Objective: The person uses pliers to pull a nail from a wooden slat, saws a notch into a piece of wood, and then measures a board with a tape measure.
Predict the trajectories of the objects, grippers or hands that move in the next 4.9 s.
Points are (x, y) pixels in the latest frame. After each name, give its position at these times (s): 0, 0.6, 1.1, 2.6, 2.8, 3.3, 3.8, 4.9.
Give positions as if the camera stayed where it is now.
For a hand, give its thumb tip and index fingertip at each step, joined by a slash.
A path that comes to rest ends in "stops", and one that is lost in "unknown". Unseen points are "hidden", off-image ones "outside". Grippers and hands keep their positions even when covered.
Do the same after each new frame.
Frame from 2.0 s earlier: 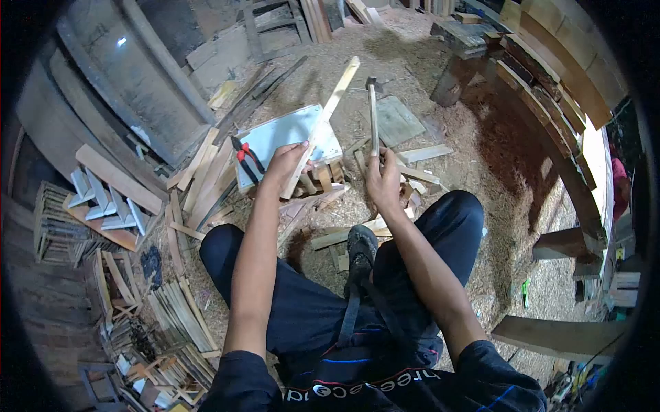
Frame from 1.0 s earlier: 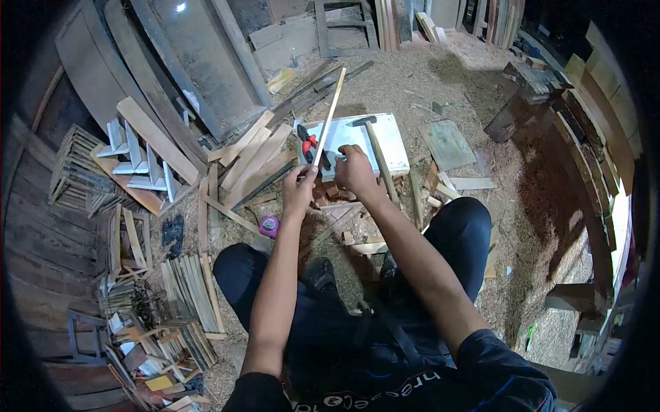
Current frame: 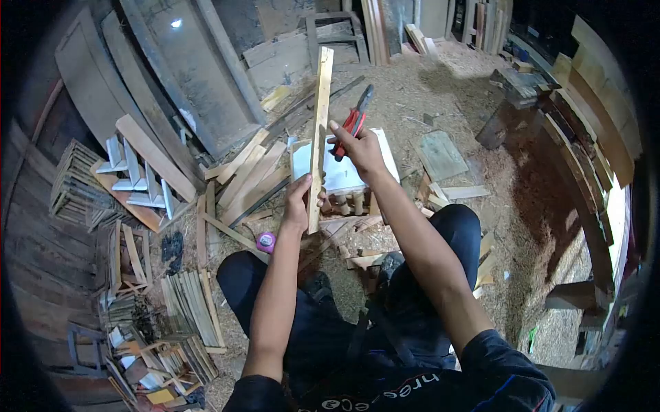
pale wooden slat: (320, 139) (363, 181) (350, 194) (343, 175) (341, 171) (341, 168) (348, 171) (349, 190)
red-handled pliers: (354, 122) (381, 146) (392, 138) (377, 150) (374, 154) (377, 156) (378, 158) (386, 150)
left hand: (308, 175)/(321, 178) (337, 150)/(349, 143) (353, 146)/(363, 149) (346, 145)/(354, 148) (350, 146)/(346, 138) (352, 150)/(342, 140) (364, 161)/(352, 142) (352, 157)/(364, 150)
right hand: (332, 131)/(333, 138) (369, 169)/(366, 171) (390, 163)/(393, 144) (380, 169)/(383, 178) (376, 174)/(378, 180) (375, 169)/(383, 174) (376, 166)/(381, 173) (406, 161)/(390, 161)

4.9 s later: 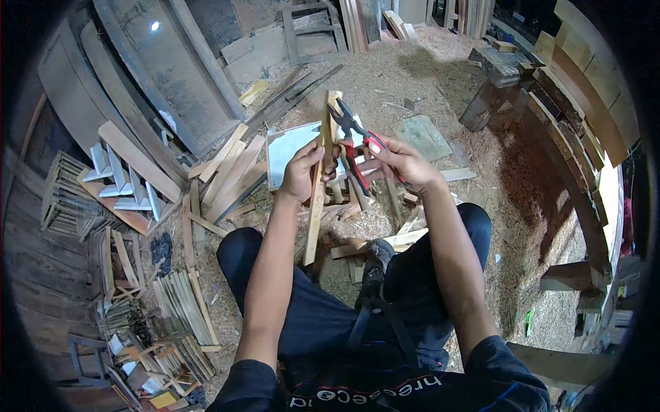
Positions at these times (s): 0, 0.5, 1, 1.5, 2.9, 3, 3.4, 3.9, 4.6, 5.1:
pale wooden slat: (320, 177) (330, 181) (322, 187) (314, 179) (310, 183) (314, 184) (322, 189) (309, 186) stops
red-handled pliers: (354, 134) (372, 153) (373, 138) (366, 137) (341, 196) (340, 198) (342, 196) (329, 191) (341, 195) (335, 207)
left hand: (320, 144)/(332, 136) (331, 165)/(351, 164) (328, 147)/(347, 149) (314, 141)/(330, 131) (291, 129)/(320, 124) (295, 130)/(323, 124) (302, 130)/(332, 130) (278, 118)/(300, 133) (273, 118)/(300, 127) (277, 119)/(303, 127)
right hand: (374, 143)/(360, 145) (396, 155)/(377, 157) (374, 157)/(377, 151) (372, 154)/(357, 141) (363, 206)/(345, 204) (363, 208)/(344, 206) (361, 205)/(347, 210) (343, 205)/(337, 194) (365, 212)/(346, 202) (361, 220)/(346, 219)

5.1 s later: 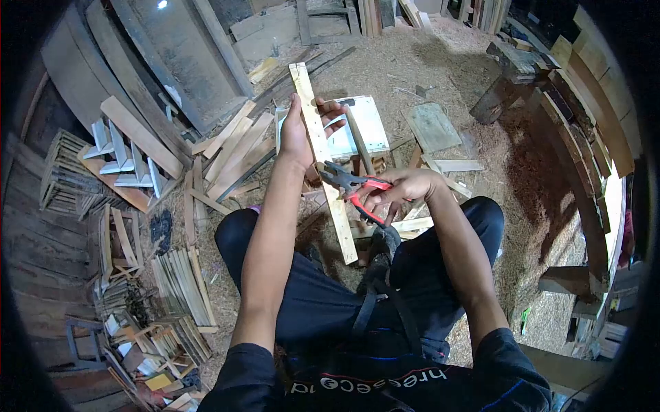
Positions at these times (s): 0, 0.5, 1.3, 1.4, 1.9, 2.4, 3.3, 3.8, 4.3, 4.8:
pale wooden slat: (323, 164) (315, 161) (310, 167) (311, 166) (314, 129) (336, 150) (344, 204) (337, 203) stops
red-handled pliers: (353, 185) (344, 178) (360, 161) (365, 150) (396, 138) (385, 190) (384, 191) (379, 204) stops
left hand: (293, 92)/(321, 102) (288, 90)/(309, 103) (276, 91)/(298, 101) (278, 92)/(303, 101) (329, 124)/(321, 131) (343, 160)/(338, 146) (339, 206)/(337, 194) (270, 232)/(267, 226) (238, 260)/(232, 255) (240, 253)/(237, 248)
right hand: (375, 202)/(358, 200) (360, 204)/(358, 199) (372, 180)/(356, 176) (369, 167)/(361, 170) (388, 155)/(399, 146) (384, 205)/(396, 190) (373, 200)/(378, 197) (288, 220)/(289, 217) (263, 237)/(264, 235) (250, 242)/(249, 239)

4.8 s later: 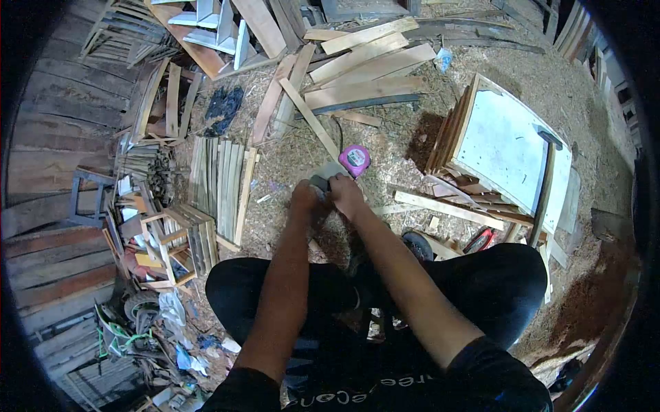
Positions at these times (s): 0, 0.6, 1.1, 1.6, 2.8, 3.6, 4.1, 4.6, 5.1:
pale wooden slat: (449, 209) (449, 209) (449, 209) (449, 209) (449, 209) (438, 213) (433, 217) (448, 217) (493, 188)
hand saw: (324, 178) (340, 198) (441, 200) (539, 199) (552, 170) (508, 190) (526, 203) (554, 227) (563, 230)
left hand: (310, 188)/(309, 179) (332, 181)/(338, 168) (415, 175)/(418, 157) (564, 197)/(561, 174) (480, 219)/(477, 212) (415, 213)/(417, 201) (393, 218)/(380, 206) (377, 233)/(345, 204) (433, 210)/(395, 185)
right hand: (333, 189)/(332, 184) (356, 185)/(366, 166) (459, 214)/(489, 197) (563, 240)/(588, 217) (524, 223)/(528, 221) (469, 230)/(479, 223) (479, 247)/(494, 237) (510, 272)/(512, 261) (523, 274)/(527, 267)

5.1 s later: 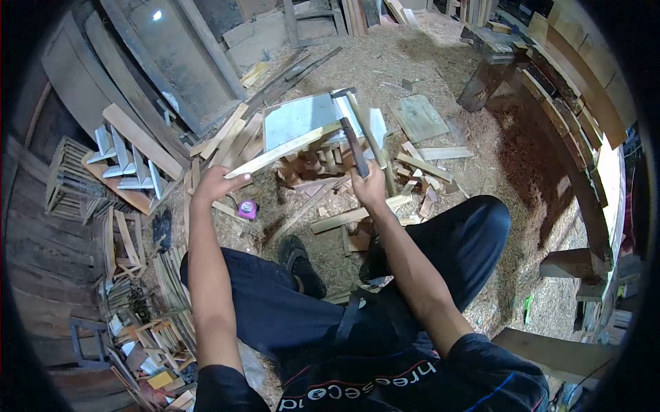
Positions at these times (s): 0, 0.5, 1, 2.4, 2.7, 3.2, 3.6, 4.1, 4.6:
pale wooden slat: (284, 149) (323, 122) (323, 122) (304, 135) (319, 127) (325, 131) (324, 129) (320, 129) (318, 127)
hand saw: (345, 124) (353, 121) (355, 122) (354, 124) (380, 124) stops
left hand: (249, 178)/(233, 184) (283, 144)/(272, 132) (329, 125)/(326, 113) (318, 134)/(318, 123) (339, 127)/(340, 117) (359, 127)/(357, 118) (364, 125)/(363, 117) stops
right hand: (354, 169)/(357, 165) (352, 165)/(356, 163) (353, 159)/(356, 157) (356, 155)/(357, 165) (378, 155)/(377, 166) (381, 162)/(381, 174) (381, 162)/(381, 173) (386, 157)/(382, 171) (385, 161)/(380, 178)

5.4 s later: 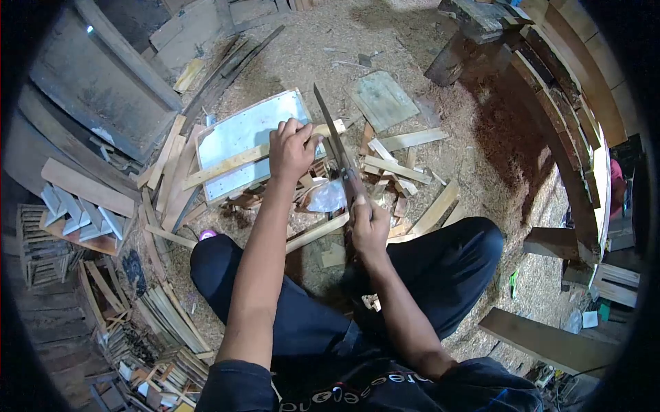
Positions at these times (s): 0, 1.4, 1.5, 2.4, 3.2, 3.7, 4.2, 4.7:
hand saw: (338, 146) (331, 132) (328, 128) (329, 139) (334, 145) stops
right hand: (358, 196)/(352, 214) (348, 161)/(346, 178) (347, 159)/(345, 177) (348, 174)/(346, 191) (354, 193)/(349, 205) (351, 192)/(345, 203) (354, 184)/(348, 204) (354, 190)/(347, 207)

